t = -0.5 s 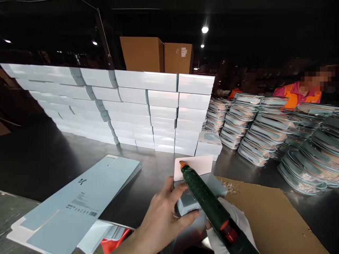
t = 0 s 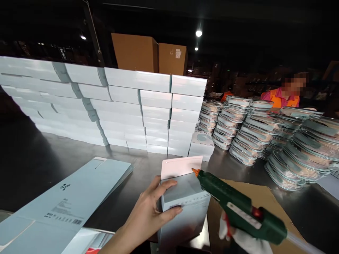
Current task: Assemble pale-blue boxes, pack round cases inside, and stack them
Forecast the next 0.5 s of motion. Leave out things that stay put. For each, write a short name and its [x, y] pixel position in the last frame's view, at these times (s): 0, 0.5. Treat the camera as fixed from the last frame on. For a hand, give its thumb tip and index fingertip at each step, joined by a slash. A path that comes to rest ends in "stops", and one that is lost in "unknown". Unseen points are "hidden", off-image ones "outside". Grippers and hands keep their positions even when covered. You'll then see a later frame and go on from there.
left hand: [175, 204]/[177, 184] [165, 212]/[170, 189]

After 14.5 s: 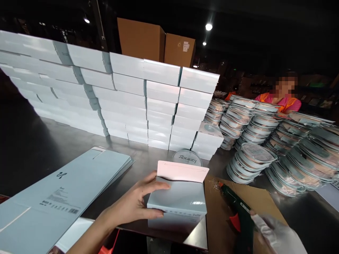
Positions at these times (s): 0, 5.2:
pale-blue box: [179, 201] [215, 126]
pale-blue box: [59, 194] [179, 233]
left hand: [163, 213]/[171, 190] outside/[175, 221]

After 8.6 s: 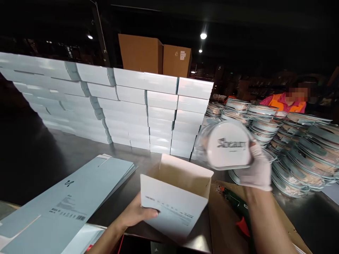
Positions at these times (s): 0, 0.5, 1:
pale-blue box: [175, 201] [182, 208] [179, 208]
round clear case: [227, 145] [183, 191] hidden
left hand: [159, 209]/[163, 193] [166, 227]/[167, 200] [155, 208]/[163, 195]
right hand: [236, 144]/[234, 139] [218, 206]/[217, 175] [202, 207]/[210, 185]

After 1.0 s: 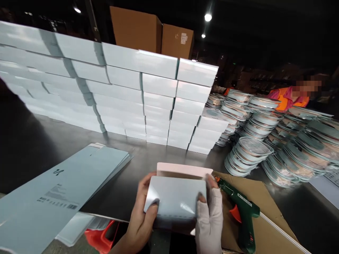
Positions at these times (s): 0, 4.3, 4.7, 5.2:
left hand: [152, 197]/[160, 184] [165, 212]/[174, 187] [164, 215]/[162, 192] [158, 198]/[162, 190]
right hand: [200, 197]/[208, 176] [242, 198]/[245, 199] [199, 220]/[194, 192] [211, 209]/[224, 182]

